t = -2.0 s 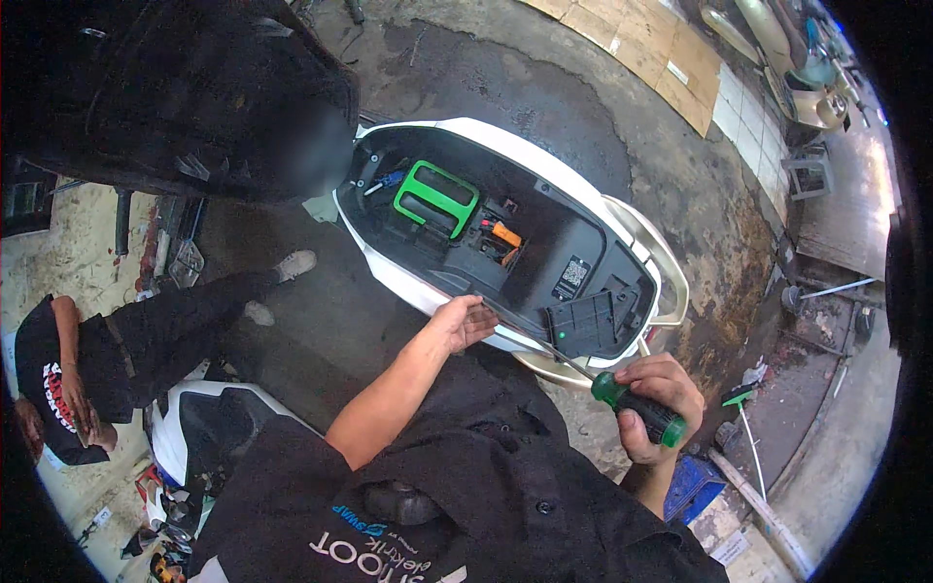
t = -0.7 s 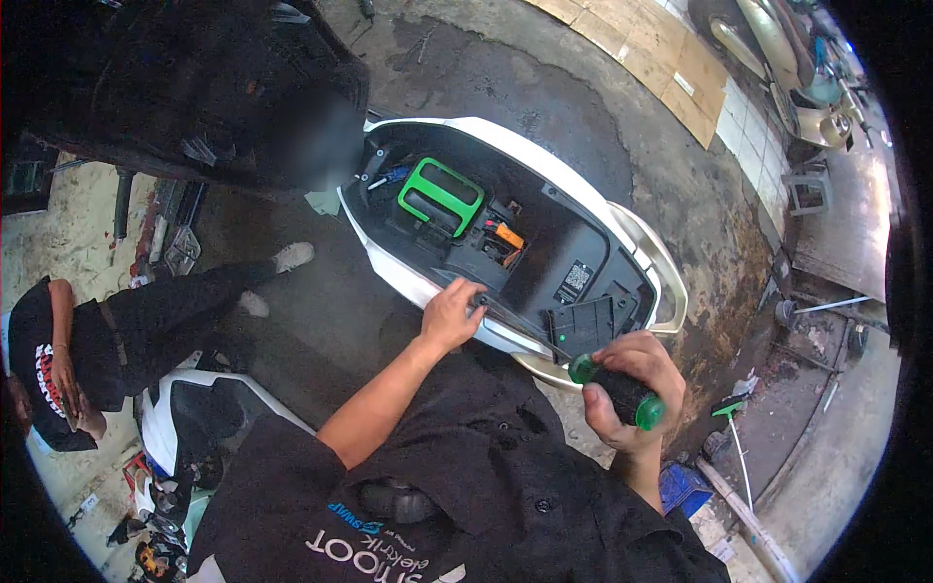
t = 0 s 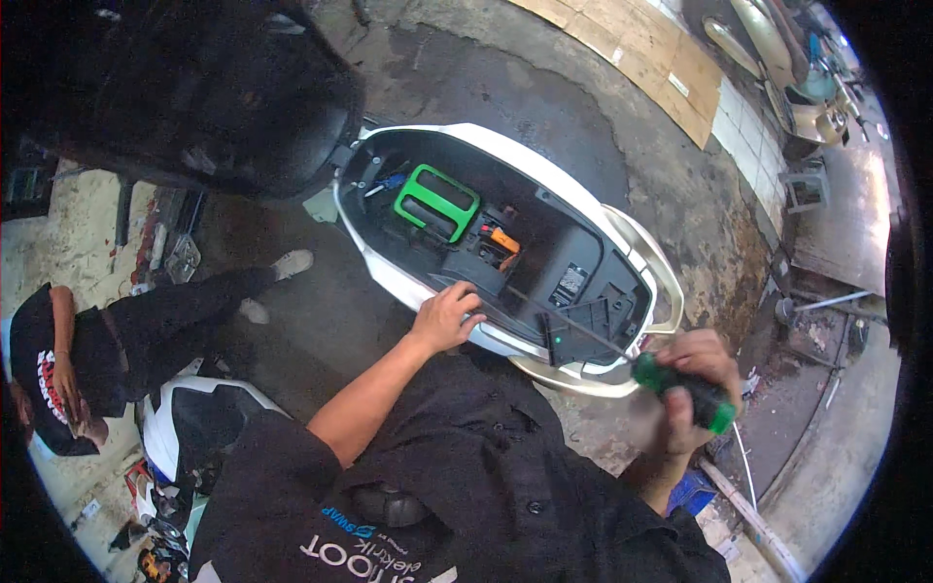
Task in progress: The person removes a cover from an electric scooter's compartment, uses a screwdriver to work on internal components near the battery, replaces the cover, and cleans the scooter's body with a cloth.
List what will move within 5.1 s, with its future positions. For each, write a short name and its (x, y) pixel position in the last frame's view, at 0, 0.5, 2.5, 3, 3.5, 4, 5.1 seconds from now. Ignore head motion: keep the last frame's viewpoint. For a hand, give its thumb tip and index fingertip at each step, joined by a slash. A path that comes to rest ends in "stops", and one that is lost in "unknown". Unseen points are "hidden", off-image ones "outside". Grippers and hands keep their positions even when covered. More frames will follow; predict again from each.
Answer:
long screwdriver with green and black handle: (650, 372) (734, 427) (634, 408) (402, 271) (358, 330) (317, 268) (368, 201)
black plastic cover panel: (577, 331) (577, 331) (474, 300) (364, 220) (323, 257) (297, 192) (474, 137)
left hand: (482, 318)/(474, 308) (507, 309)/(502, 293) (456, 267)/(461, 262) (339, 189)/(354, 186) (333, 196)/(341, 186) (319, 229)/(338, 203) (386, 210)/(381, 232)
right hand: (669, 394)/(685, 365) (765, 437)/(759, 427) (656, 400)/(662, 394) (377, 259)/(428, 230) (344, 311)/(338, 286) (311, 262)/(309, 237) (456, 168)/(468, 152)

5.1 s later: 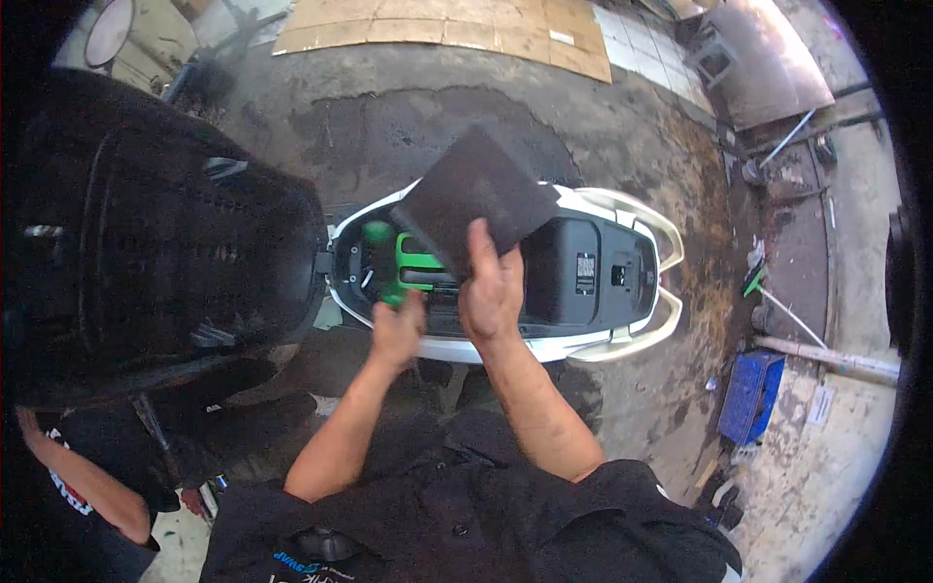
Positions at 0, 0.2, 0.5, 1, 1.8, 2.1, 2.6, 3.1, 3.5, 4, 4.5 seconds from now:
long screwdriver with green and black handle: (391, 294) (301, 281) (443, 419) (449, 420) (389, 312) (399, 304) (395, 309) (395, 308) (391, 311) (389, 308) (462, 297)
black plastic cover panel: (475, 201) (485, 254) (497, 271) (502, 273) (512, 270) (513, 271) (509, 271) (499, 266) stops
left hand: (412, 294)/(416, 315) (339, 275)/(344, 313) (433, 424)/(424, 427) (451, 431)/(439, 433) (392, 315)/(385, 322) (405, 305)/(395, 315) (402, 311)/(395, 313) (398, 313)/(392, 315) (396, 316)/(388, 316) (394, 312)/(388, 314) (453, 310)/(444, 313)
right hand: (470, 234)/(468, 214) (486, 258)/(478, 252) (488, 276)/(483, 274) (495, 281)/(490, 281) (509, 279)/(509, 292) (522, 290)/(515, 292) (518, 287)/(530, 294) (482, 264)/(507, 245) (486, 273)/(510, 258) (491, 276)/(507, 255) (492, 289)/(494, 278)

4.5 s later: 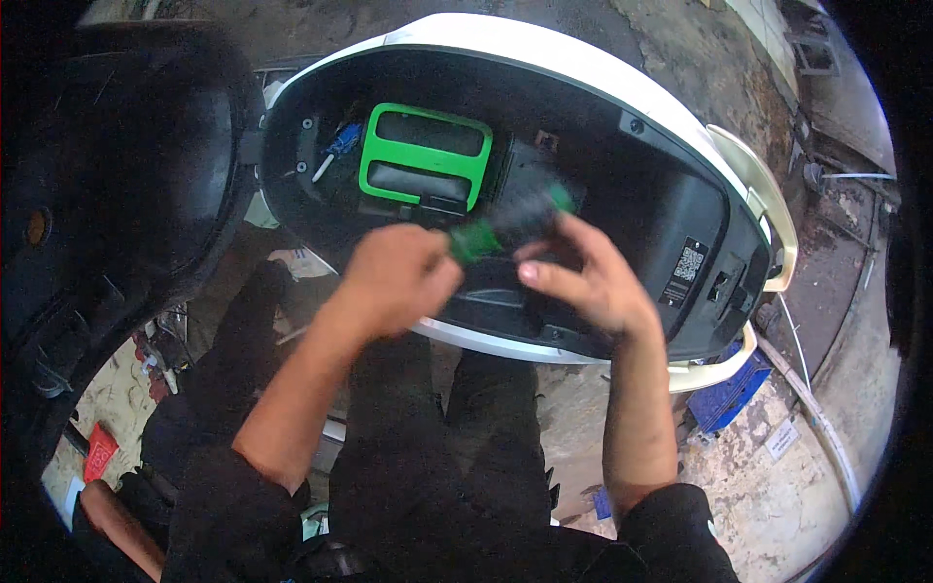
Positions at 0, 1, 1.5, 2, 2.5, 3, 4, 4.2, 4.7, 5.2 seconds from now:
long screwdriver with green and black handle: (469, 242) (763, 358) (758, 354) (754, 343) (749, 349) (756, 338) (742, 315) (745, 317) (712, 248) (710, 253)
small dark screw: hidden (505, 220) (504, 194) (515, 191) (539, 179) (548, 165) (530, 172) (532, 173) (505, 191) (491, 201)
left hand: (448, 265)/(431, 263) (485, 212)/(494, 215) (487, 188)/(502, 193) (494, 181)/(510, 187) (522, 182)/(535, 193) (518, 189)/(486, 169) (522, 185)/(497, 158) stops
right hand: (533, 255)/(536, 221) (791, 388)/(789, 351) (786, 382)/(781, 343) (784, 373)/(777, 333) (774, 383)/(773, 338) (782, 376)/(786, 329) (769, 357)/(783, 306) (769, 356)/(790, 302) unknown

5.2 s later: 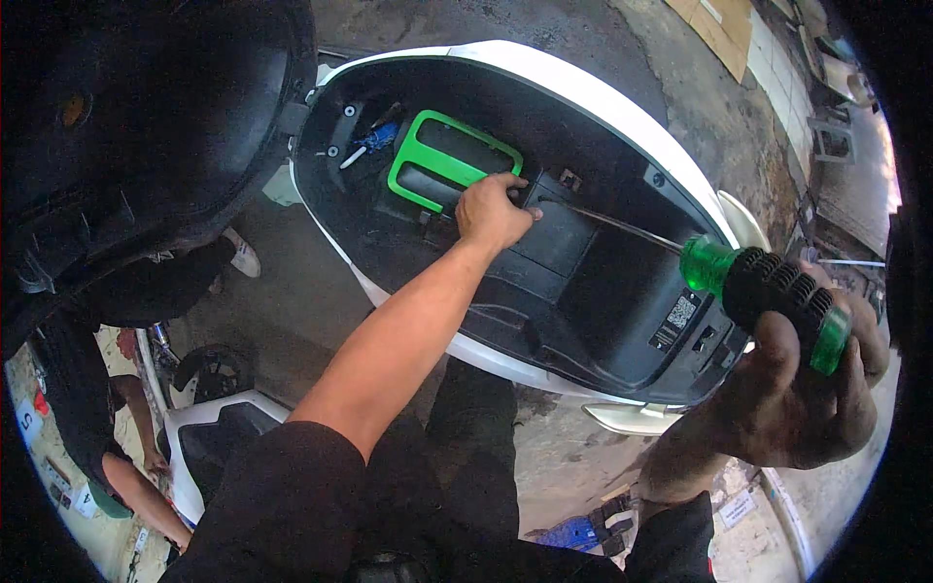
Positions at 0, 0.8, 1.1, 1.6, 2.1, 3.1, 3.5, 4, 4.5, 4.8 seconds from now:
long screwdriver with green and black handle: (706, 264) (710, 238) (701, 247) (709, 243) (718, 237) (750, 239) (764, 245) (731, 290) (747, 272) (743, 276)
right hand: (788, 354)/(866, 318) (816, 326)/(842, 265) (827, 331)/(858, 277) (844, 354)/(856, 289) (829, 319)/(839, 277) (841, 279)/(858, 278) (817, 287)/(834, 292) (811, 340)/(841, 340) (833, 332)/(849, 330) (826, 340)/(849, 338)

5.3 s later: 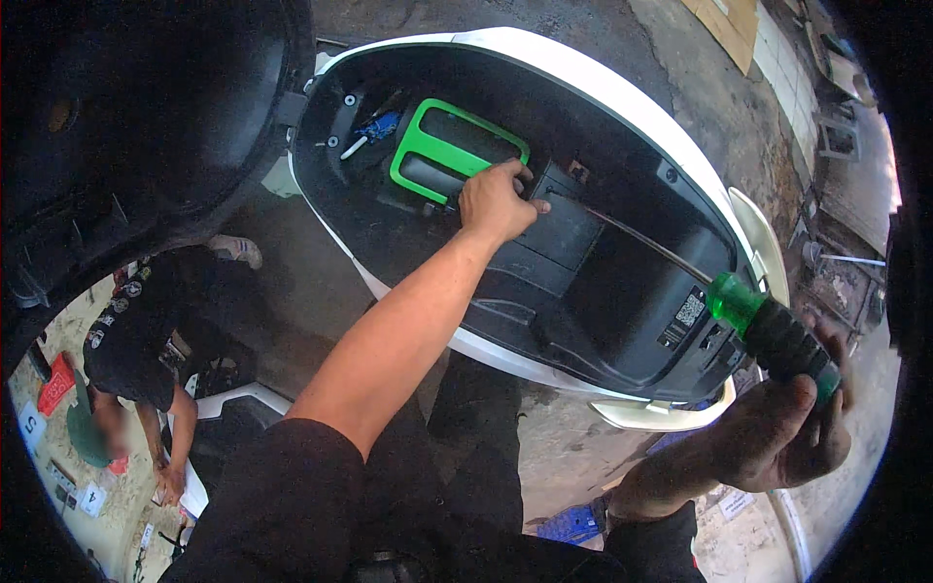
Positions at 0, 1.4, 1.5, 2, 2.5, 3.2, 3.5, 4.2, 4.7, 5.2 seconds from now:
long screwdriver with green and black handle: (732, 300) (708, 320) (721, 311) (696, 285) (715, 269) (834, 324) (389, 324) (391, 261) (380, 261) (379, 256)
pale green cloth: (278, 179) (278, 179) (278, 179) (278, 179) (278, 179) (278, 179) (278, 179) (272, 144) (283, 119) (277, 94)
left hand: (546, 209)/(526, 180) (547, 209)/(526, 181) (550, 210)/(529, 181) (552, 211)/(532, 182) (553, 210)/(534, 183) (565, 281)/(529, 198) (401, 359)/(403, 349) (408, 296)/(413, 301) (398, 293)/(402, 298) (397, 290)/(401, 289)
right hand: (805, 404)/(833, 362) (775, 398)/(836, 366) (781, 405)/(826, 338) (782, 421)/(786, 359) (855, 292)/(813, 293) unknown

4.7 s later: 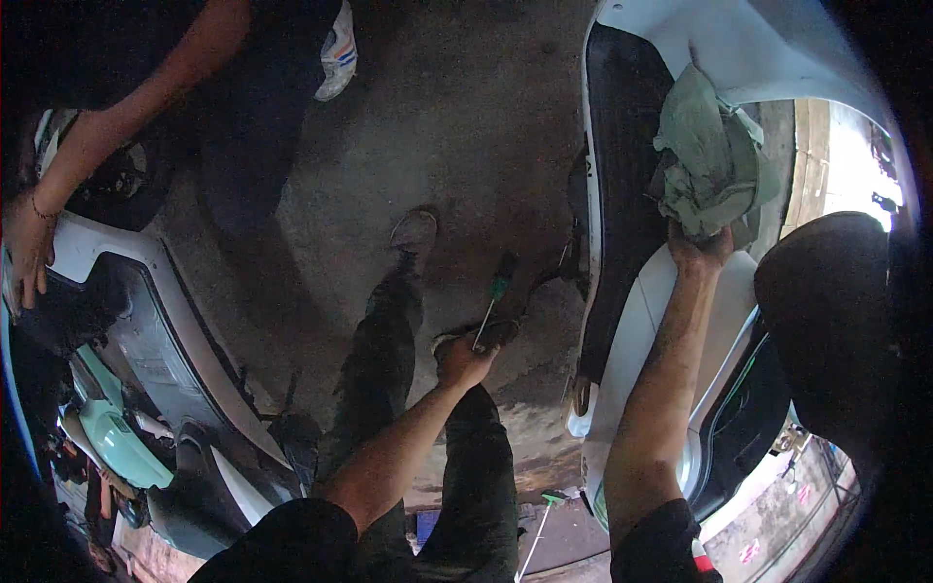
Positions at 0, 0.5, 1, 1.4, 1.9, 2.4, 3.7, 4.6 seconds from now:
long screwdriver with green and black handle: (499, 287) (504, 284) (508, 283) (497, 279) (500, 278) (493, 273) (491, 400) (643, 578)
pale green cloth: (709, 157) (745, 159) (708, 157) (664, 134) (665, 152) stops
left hand: (498, 345)/(483, 344) (502, 344)/(493, 335) (509, 344)/(498, 338) (504, 342)/(493, 338) (505, 340)/(492, 339) (500, 334)/(488, 333) (495, 461)/(482, 455) (623, 549)/(627, 546)
right hand: (727, 205)/(711, 180) (769, 218)/(751, 185) (738, 199)/(705, 177) (598, 144)/(607, 125) (688, 130)/(690, 119) (663, 117)/(681, 118) (577, 513)/(576, 500) (673, 580)/(664, 575)

